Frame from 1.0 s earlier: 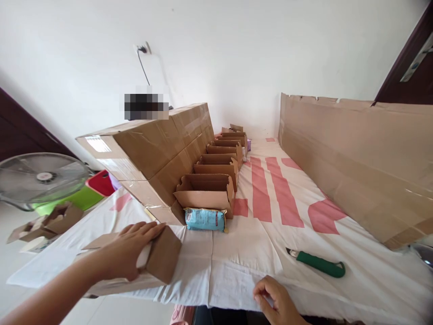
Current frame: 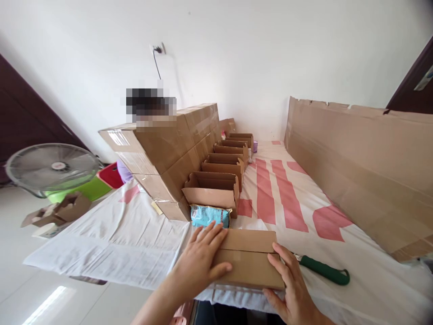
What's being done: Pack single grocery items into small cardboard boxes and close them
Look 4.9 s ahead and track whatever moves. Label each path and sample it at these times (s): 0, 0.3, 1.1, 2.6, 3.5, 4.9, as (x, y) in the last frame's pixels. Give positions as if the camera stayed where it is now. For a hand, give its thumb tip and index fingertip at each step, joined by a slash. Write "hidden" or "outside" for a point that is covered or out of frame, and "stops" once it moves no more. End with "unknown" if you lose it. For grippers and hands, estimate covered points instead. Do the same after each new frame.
green utility knife: (321, 269) (321, 269) (294, 238) (309, 263) (317, 269) (317, 269)
left hand: (233, 270)/(232, 231) (221, 261)/(222, 235) (218, 254)/(218, 243) (220, 258)/(218, 242) (220, 258)/(218, 241) (218, 252)/(217, 238)
right hand: (268, 286)/(268, 257) (284, 282)/(281, 254) (302, 247)/(291, 231) (310, 265)/(303, 254) (243, 247)/(241, 259) (308, 301)/(307, 303)

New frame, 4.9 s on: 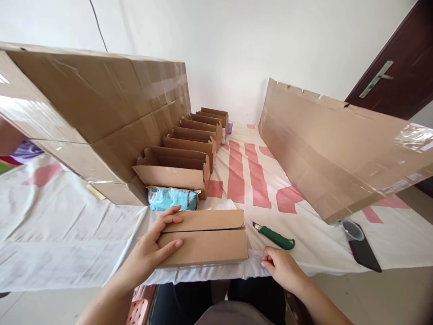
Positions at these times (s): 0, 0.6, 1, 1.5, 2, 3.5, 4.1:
right hand: (265, 263)/(264, 265) (265, 262)/(263, 253) (265, 261)/(263, 257) stops

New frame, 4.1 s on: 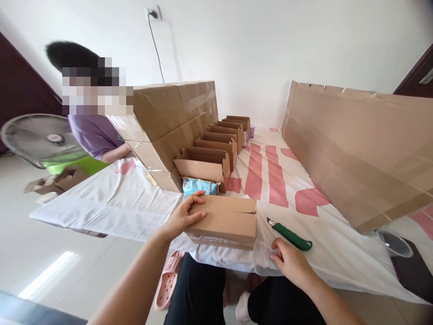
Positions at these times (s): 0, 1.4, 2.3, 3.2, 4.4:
small brown cardboard box: (222, 221) (225, 224) (223, 225) (213, 230) (214, 234)
left hand: (206, 211)/(202, 204) (210, 213)/(209, 206) (203, 211)/(201, 197) (193, 250)/(188, 254) (181, 245)/(179, 250)
right hand: (275, 255)/(272, 251) (276, 252)/(271, 247) (274, 250)/(274, 246) (238, 230)/(235, 225) (242, 283)/(254, 265)

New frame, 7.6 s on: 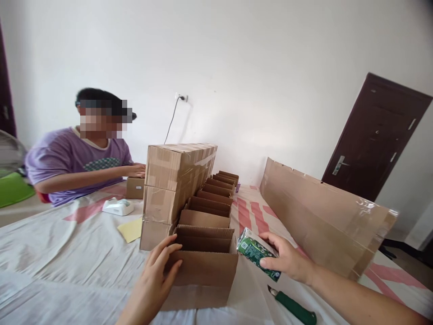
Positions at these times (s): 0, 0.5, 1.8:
green and white drink carton: (258, 253) (254, 266) (233, 269)
left hand: (177, 258)/(181, 247) (212, 290)/(216, 285) (222, 283)/(216, 254)
right hand: (260, 263)/(255, 243) (261, 284)/(251, 254) (248, 279)/(246, 249)

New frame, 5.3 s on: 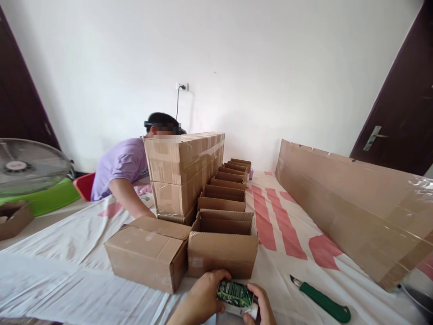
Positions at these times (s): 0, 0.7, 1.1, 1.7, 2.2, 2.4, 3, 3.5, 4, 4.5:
green and white drink carton: (237, 297) (235, 285) (236, 285) (229, 281) (229, 278) (231, 277) (230, 267) stops
left hand: (219, 313)/(230, 283) (220, 301)/(229, 271) (219, 302)/(229, 271) (212, 295)/(211, 269) (212, 291)/(213, 267) (214, 289)/(215, 266) (215, 277)/(215, 254) stops
right hand: (248, 314)/(248, 287) (249, 300)/(246, 272) (249, 300)/(247, 272) (246, 295)/(245, 276) (247, 295)/(246, 276) (248, 293)/(247, 274) (249, 294)/(248, 270) (249, 296)/(247, 271) stops

